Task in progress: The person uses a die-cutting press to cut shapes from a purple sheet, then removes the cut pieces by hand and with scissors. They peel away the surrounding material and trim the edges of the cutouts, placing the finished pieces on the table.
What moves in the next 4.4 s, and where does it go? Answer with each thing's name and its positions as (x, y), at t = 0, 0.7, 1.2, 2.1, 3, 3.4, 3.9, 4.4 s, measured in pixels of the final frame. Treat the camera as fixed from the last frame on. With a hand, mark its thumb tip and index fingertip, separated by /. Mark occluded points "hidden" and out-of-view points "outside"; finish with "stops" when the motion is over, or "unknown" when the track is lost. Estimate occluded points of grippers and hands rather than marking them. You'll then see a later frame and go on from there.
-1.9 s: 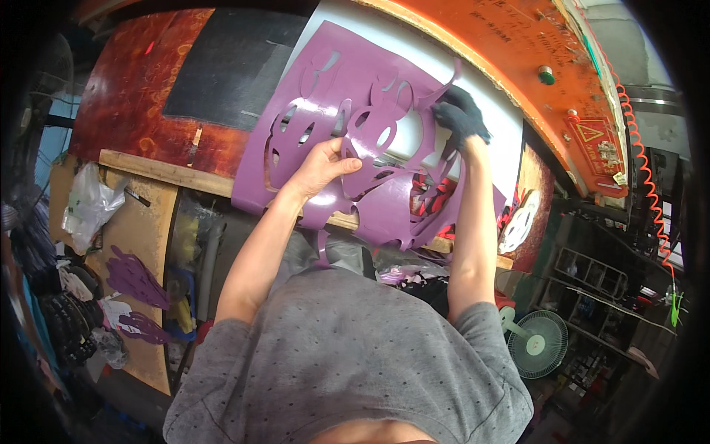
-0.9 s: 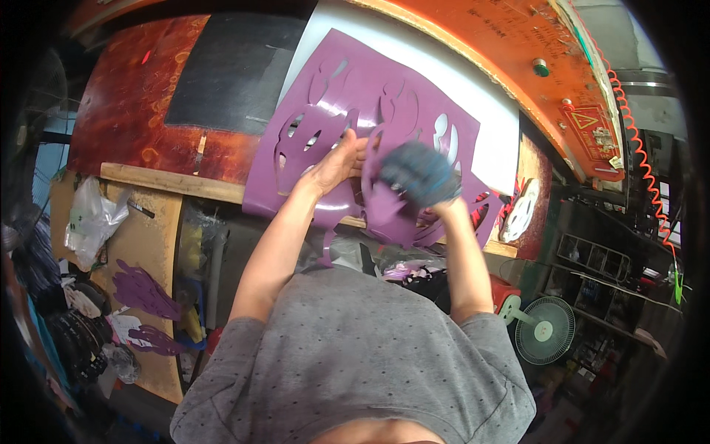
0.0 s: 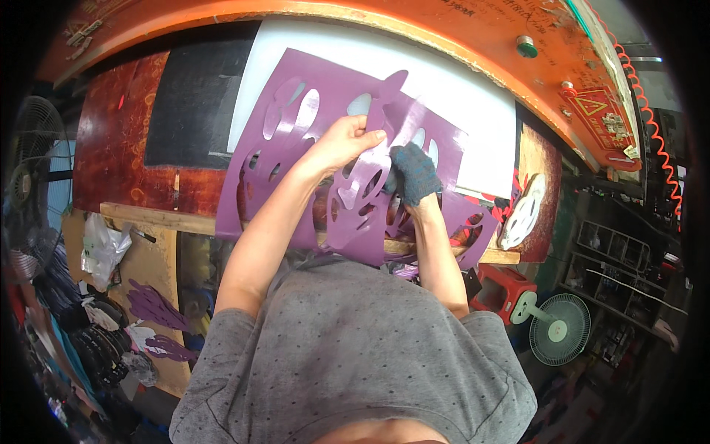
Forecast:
purple slotted cutout piece: (366, 183) (353, 197) (366, 182) (365, 198) (372, 189) (378, 187) (411, 178) (418, 178)
teal-handled scissors: (579, 19) (579, 19) (579, 19) (579, 19) (579, 19) (579, 19) (579, 19) (603, 32)
left hand: (385, 130)/(383, 137) (382, 120)/(385, 129) (382, 121)/(384, 127) (389, 131)/(377, 137) (371, 155)/(372, 156) (383, 171)/(385, 164) (411, 176)/(412, 169) (413, 166)/(416, 166)
right hand: (390, 154)/(386, 158) (366, 165)/(372, 154) (380, 157)/(378, 146) (355, 194)/(359, 185) (383, 178)/(381, 168) (403, 155)/(393, 155) (598, 48)/(591, 48) (591, 27)/(586, 29)

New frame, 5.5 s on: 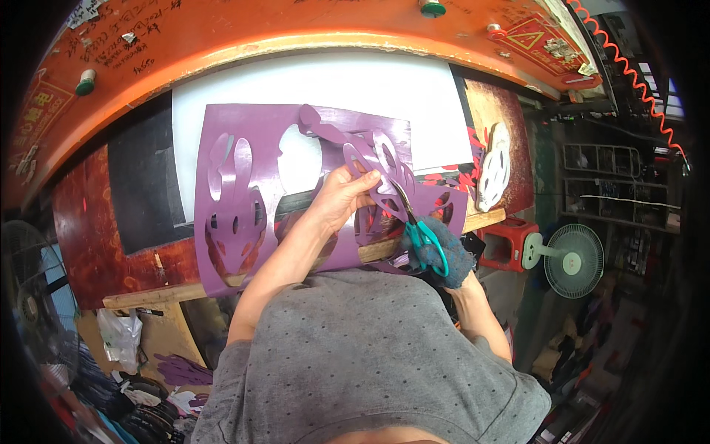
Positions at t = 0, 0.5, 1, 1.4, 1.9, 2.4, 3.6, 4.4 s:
large purple die-cut sheet: (311, 189) (311, 189) (311, 189) (311, 189) (311, 189) (311, 189) (311, 189) (256, 206)
purple slotted cutout piece: (383, 178) (383, 177) (385, 180) (383, 179) (377, 183) (379, 179) (347, 200) (223, 323)
teal-handled scissors: (416, 228) (419, 230) (413, 228) (412, 227) (410, 223) (413, 211) (458, 141) (458, 141)
left hand: (376, 172)/(379, 172) (381, 177)/(383, 183) (386, 181)/(386, 185) (385, 179)/(388, 186) (385, 179)/(383, 196) (379, 176)/(378, 189) (342, 192)/(342, 191) (168, 323)/(172, 310)
right hand: (421, 252)/(410, 228) (430, 248)/(414, 235) (411, 240)/(408, 217) (416, 240)/(406, 217) (408, 226)/(401, 210) (417, 210)/(405, 200) (374, 175)/(388, 196) (322, 172)/(316, 150)

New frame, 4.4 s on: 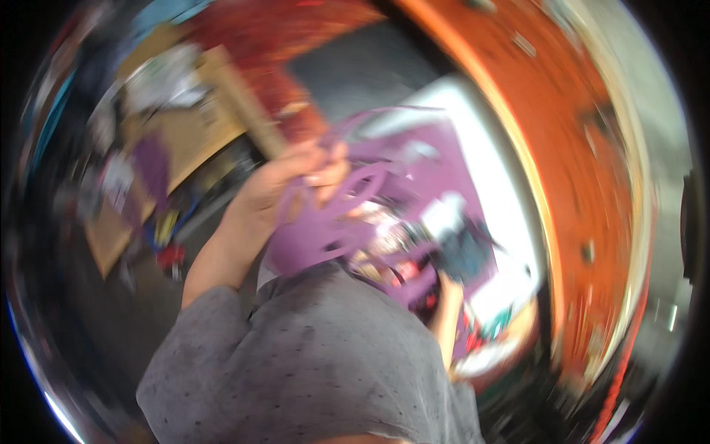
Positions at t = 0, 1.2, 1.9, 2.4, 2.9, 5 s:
large purple die-cut sheet: (405, 194) (422, 227) (409, 219) (427, 221) (420, 215) (437, 197)
purple slotted cutout piece: (322, 216) (128, 211) stops
purple slotted cutout piece: hidden hidden (377, 180) (393, 173) (393, 173) (395, 182)
left hand: (316, 156)/(330, 157) (134, 234)/(133, 233) (360, 179)/(366, 152) (384, 177)/(382, 156) (369, 191)/(384, 181) (360, 192)/(358, 194)
right hand: (450, 235)/(461, 221) (483, 215)/(495, 207) (495, 239)/(498, 232) (406, 191)/(425, 173) (418, 195)/(434, 176) (483, 198)/(481, 199)

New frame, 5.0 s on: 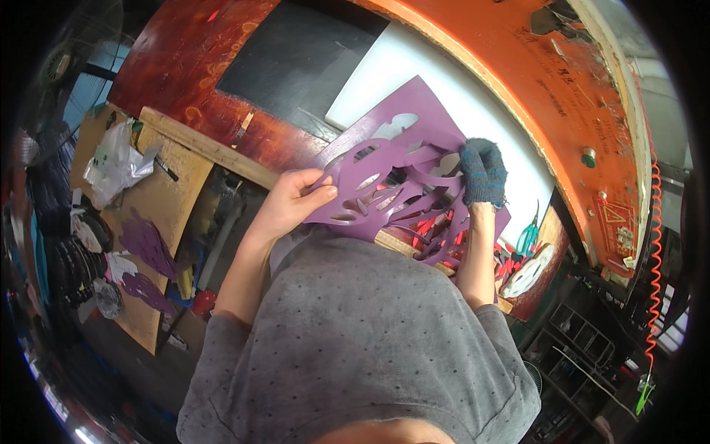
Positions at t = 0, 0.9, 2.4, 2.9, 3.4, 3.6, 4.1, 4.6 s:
large purple die-cut sheet: (416, 166) (408, 172) (382, 181) (396, 195) (433, 198) (432, 208) (447, 282) (372, 439)
purple slotted cutout piece: (364, 189) (322, 240) (139, 301) (142, 294) (167, 324) (167, 324) hidden hidden
left hand: (339, 193)/(339, 194) (290, 233)/(297, 225) (168, 298)/(167, 297) (149, 296)/(147, 302) (309, 195)/(300, 177) (311, 198)/(311, 188) (341, 256)/(355, 248) (356, 318)/(369, 324)
right hand: (464, 145)/(463, 145) (515, 128)/(506, 143) (431, 128)/(443, 114) (411, 135)/(419, 127) (369, 159)/(390, 154) (342, 175)/(378, 166) (412, 320)/(420, 312) outside

